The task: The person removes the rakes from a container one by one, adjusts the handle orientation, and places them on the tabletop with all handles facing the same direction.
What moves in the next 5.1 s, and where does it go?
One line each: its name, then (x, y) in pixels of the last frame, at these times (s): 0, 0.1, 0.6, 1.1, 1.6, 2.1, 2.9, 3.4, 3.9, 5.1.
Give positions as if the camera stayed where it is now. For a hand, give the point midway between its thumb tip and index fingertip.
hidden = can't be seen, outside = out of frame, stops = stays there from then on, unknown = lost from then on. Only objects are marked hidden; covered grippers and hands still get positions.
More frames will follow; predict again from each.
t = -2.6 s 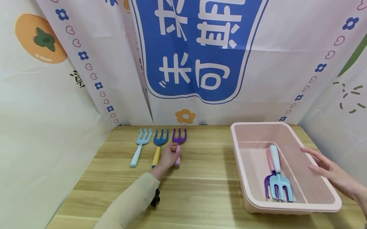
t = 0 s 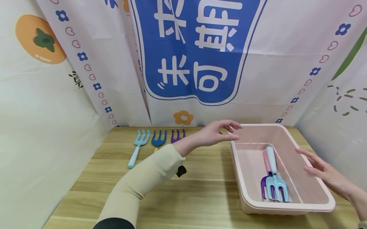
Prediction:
light blue toy rake: (275, 175) (275, 175) (275, 175) (275, 175) (275, 174) (275, 175) (268, 178) (262, 178) (259, 179) (262, 179)
purple three-pronged rake with pink handle: (269, 174) (269, 174) (269, 174) (269, 174) (269, 174) (269, 174) (260, 176) (256, 177) (253, 179) (252, 177)
left hand: (235, 134) (238, 134) (253, 133) (266, 154) (272, 167) (272, 174) (264, 171) (253, 173) (249, 171) (249, 172)

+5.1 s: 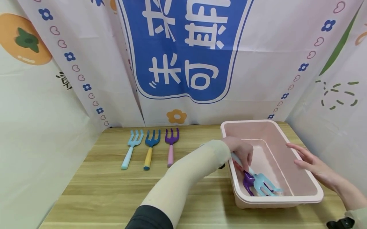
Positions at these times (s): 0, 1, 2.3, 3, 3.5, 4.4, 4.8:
light blue toy rake: (254, 175) (260, 157) (204, 136) (188, 143) (188, 145) stops
left hand: (242, 169) (242, 154) (197, 141) (184, 145) (185, 147) stops

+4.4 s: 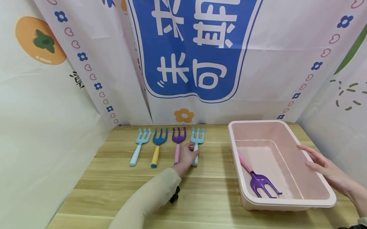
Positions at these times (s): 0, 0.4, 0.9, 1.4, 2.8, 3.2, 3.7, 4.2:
left hand: (192, 147) (193, 148) (193, 147) (202, 139) (260, 151) (257, 164) (251, 173) (244, 173)

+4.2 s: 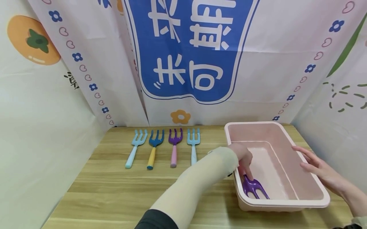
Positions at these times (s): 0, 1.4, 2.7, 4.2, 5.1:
purple three-pronged rake with pink handle: (246, 177) (246, 174) (243, 135) (205, 138) (212, 143)
left hand: (240, 174) (238, 167) (231, 139) (199, 141) (207, 145)

